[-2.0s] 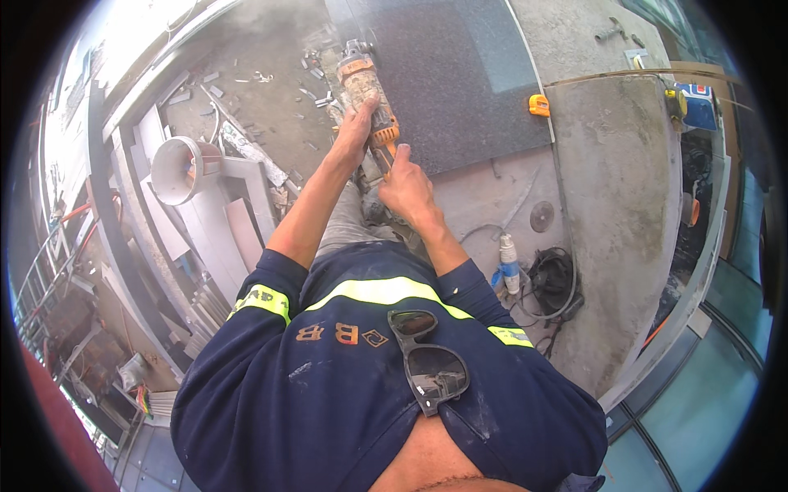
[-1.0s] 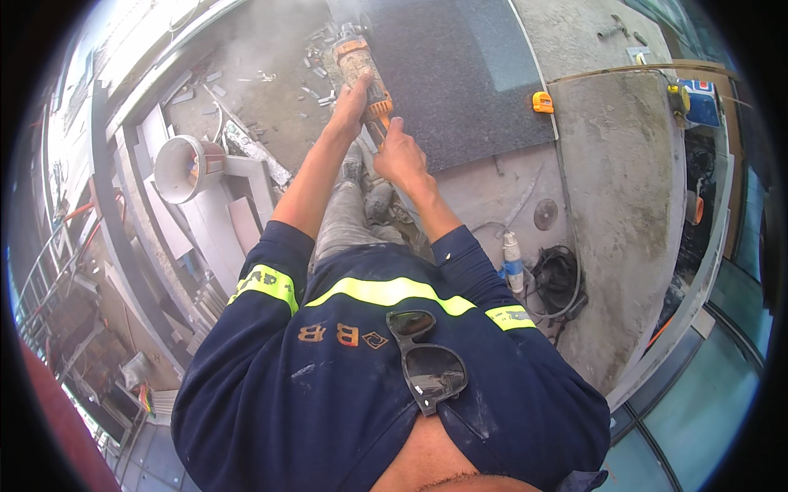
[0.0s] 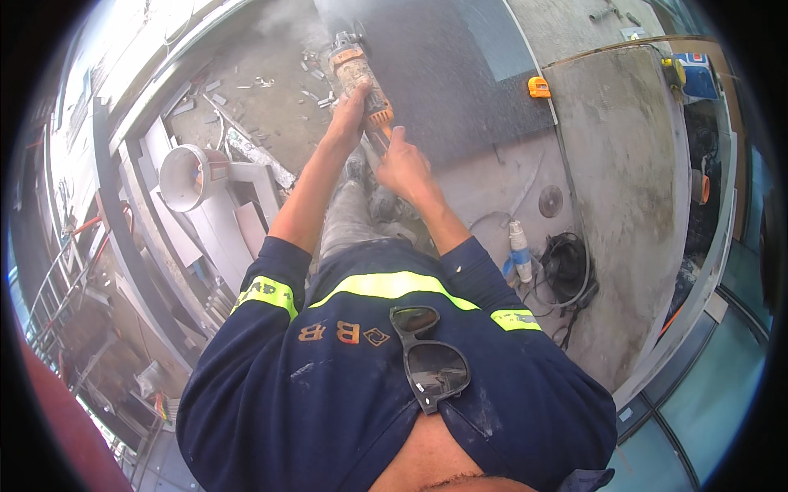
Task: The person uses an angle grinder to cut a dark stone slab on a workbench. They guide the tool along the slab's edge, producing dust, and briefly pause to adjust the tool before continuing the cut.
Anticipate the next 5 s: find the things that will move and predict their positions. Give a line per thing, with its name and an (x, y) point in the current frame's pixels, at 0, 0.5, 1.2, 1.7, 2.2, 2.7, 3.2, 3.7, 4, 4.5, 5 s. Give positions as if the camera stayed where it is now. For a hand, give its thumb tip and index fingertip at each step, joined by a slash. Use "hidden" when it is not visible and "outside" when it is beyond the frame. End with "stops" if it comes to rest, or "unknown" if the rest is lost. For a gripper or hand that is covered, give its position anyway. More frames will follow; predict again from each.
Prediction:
orange and grey angle grinder: (363, 91) (358, 83) (360, 90) (369, 105) (361, 92) (363, 92) (372, 112) (362, 91) (371, 114) (362, 92) (366, 98)
left hand: (365, 80)/(372, 87) (363, 72)/(369, 80) (361, 72)/(368, 78) (371, 88)/(376, 94) (363, 74)/(369, 81) (364, 74)/(369, 82) (375, 100)/(377, 101) (365, 79)/(370, 85) (373, 103)/(376, 106) (364, 83)/(370, 88) (368, 89)/(373, 94)
right hand: (388, 165)/(397, 141) (384, 154)/(393, 129) (386, 162)/(395, 139) (395, 182)/(405, 156) (387, 165)/(398, 141) (388, 164)/(398, 139) (396, 186)/(409, 158) (387, 162)/(397, 138) (398, 190)/(407, 165) (387, 163)/(396, 142) (393, 172)/(402, 148)

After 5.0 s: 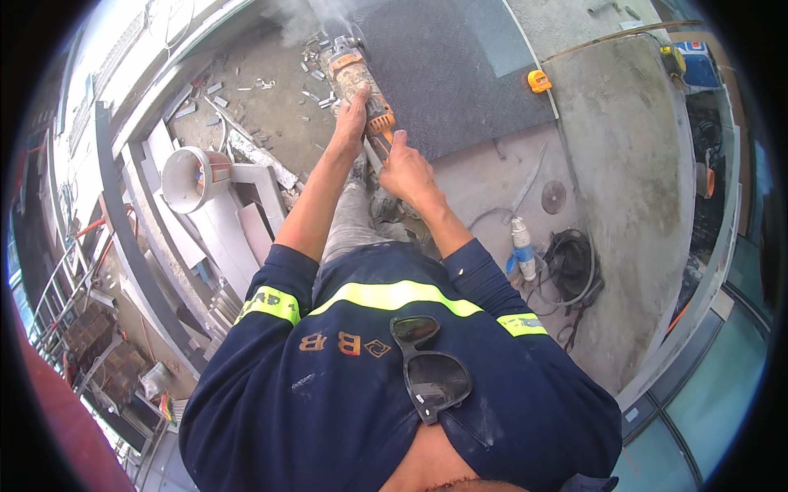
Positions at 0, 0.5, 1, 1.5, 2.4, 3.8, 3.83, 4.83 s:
orange and grey angle grinder: (362, 95) (371, 112) (362, 94) (365, 97) (365, 104) (370, 112) (369, 111) (367, 105)
left hand: (365, 85)/(370, 91) (374, 102)/(377, 104) (365, 85)/(371, 91) (370, 87)/(376, 93) (369, 93)/(376, 100) (373, 100)/(380, 107) (372, 97)/(379, 104) (370, 92)/(377, 99)
right hand: (390, 168)/(400, 144) (398, 189)/(410, 160) (388, 168)/(399, 145) (393, 169)/(404, 144) (391, 179)/(403, 152) (398, 187)/(408, 159) (397, 184)/(407, 157) (394, 176)/(403, 154)

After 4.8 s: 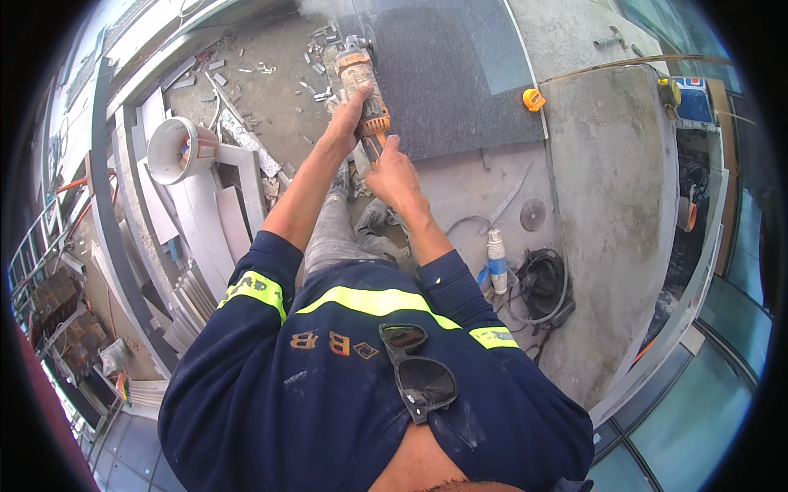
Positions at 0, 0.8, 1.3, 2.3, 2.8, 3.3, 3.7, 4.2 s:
orange and grey angle grinder: (363, 97) (369, 112) (363, 94) (372, 122) (364, 99) (365, 101) (373, 125) (365, 103)
left hand: (368, 84)/(374, 94) (371, 92)/(378, 102) (364, 74)/(371, 86) (374, 101)/(378, 111) (365, 82)/(372, 96) (367, 82)/(373, 95) (374, 104)/(379, 112) (369, 82)/(374, 93)
right hand: (378, 171)/(390, 150) (384, 191)/(398, 169) (375, 169)/(391, 145) (386, 201)/(401, 177) (376, 182)/(394, 155) (381, 177)/(396, 151) (387, 206)/(404, 177) (380, 177)/(393, 157)

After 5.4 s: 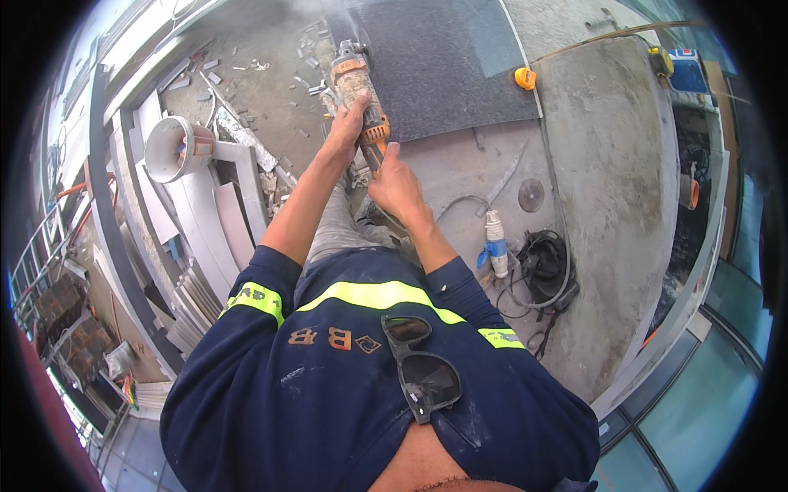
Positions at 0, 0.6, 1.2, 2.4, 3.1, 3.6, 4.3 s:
orange and grey angle grinder: (361, 100) (365, 114) (362, 104) (359, 100) (357, 107) (360, 121) (362, 118)
right hand: (379, 180)/(391, 158) (382, 195)/(395, 171) (379, 182)/(392, 159) (378, 175)/(389, 153) (375, 182)/(389, 150) (375, 201)/(389, 169) (376, 192)/(389, 171)

